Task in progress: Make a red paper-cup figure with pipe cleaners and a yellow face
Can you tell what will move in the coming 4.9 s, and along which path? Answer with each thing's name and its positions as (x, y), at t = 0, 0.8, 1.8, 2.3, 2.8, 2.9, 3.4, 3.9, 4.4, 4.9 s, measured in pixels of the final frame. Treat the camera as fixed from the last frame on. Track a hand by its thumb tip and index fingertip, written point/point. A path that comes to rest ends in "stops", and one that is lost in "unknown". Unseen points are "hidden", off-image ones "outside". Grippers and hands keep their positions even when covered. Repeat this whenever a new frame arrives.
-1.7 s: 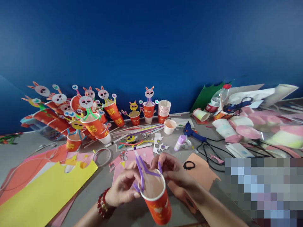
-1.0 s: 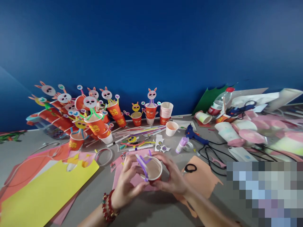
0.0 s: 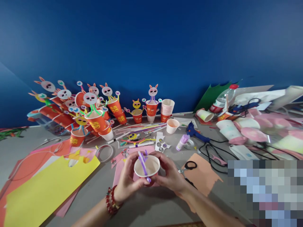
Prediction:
blue hot glue gun: (195, 132) (195, 132) (193, 132) (211, 118) (188, 182) (183, 183) (180, 187) stops
left hand: (147, 182)/(140, 153) (143, 172)/(135, 152) (144, 168)/(141, 152) (144, 168)/(140, 151) (147, 179)/(139, 152) (147, 179)/(140, 152) (148, 184)/(140, 152) stops
right hand: (150, 178)/(150, 159) (157, 177)/(156, 161) (192, 133)/(194, 129) (205, 119)/(205, 120) (180, 185)/(179, 182) (176, 186)/(178, 189) (173, 192)/(179, 193) (172, 190)/(182, 191) (174, 187)/(182, 188) (174, 187)/(182, 189)

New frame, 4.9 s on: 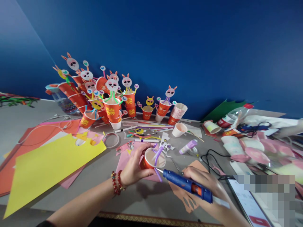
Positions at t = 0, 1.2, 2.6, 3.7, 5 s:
blue hot glue gun: (187, 185) (190, 186) (208, 136) (194, 138) (194, 138)
left hand: (156, 177)/(152, 146) (157, 178)/(153, 147) (154, 171)/(149, 146) (156, 175)/(151, 145) (157, 175)/(154, 146)
right hand: (181, 184)/(188, 188) (184, 184)/(191, 191) (208, 143)/(209, 138) (197, 154)/(197, 149) (159, 172)/(159, 171)

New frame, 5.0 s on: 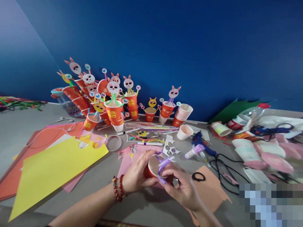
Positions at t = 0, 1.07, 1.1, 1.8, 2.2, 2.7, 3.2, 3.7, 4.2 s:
left hand: (160, 183)/(156, 151) (160, 185)/(159, 153) (160, 185)/(159, 153) (160, 189)/(159, 155) stops
right hand: (162, 180)/(162, 179) (163, 181)/(162, 181) (163, 181)/(162, 181) (163, 182)/(163, 184) stops

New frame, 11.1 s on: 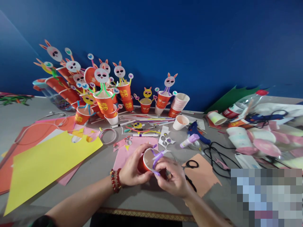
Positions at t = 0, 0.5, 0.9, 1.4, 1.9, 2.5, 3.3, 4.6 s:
right hand: (157, 172)/(157, 174) (158, 171)/(156, 173) (158, 172)/(156, 172) (156, 171)/(155, 170) (167, 165)/(166, 165) (157, 170)/(156, 170) (158, 170)/(157, 171) (158, 173)/(157, 174)

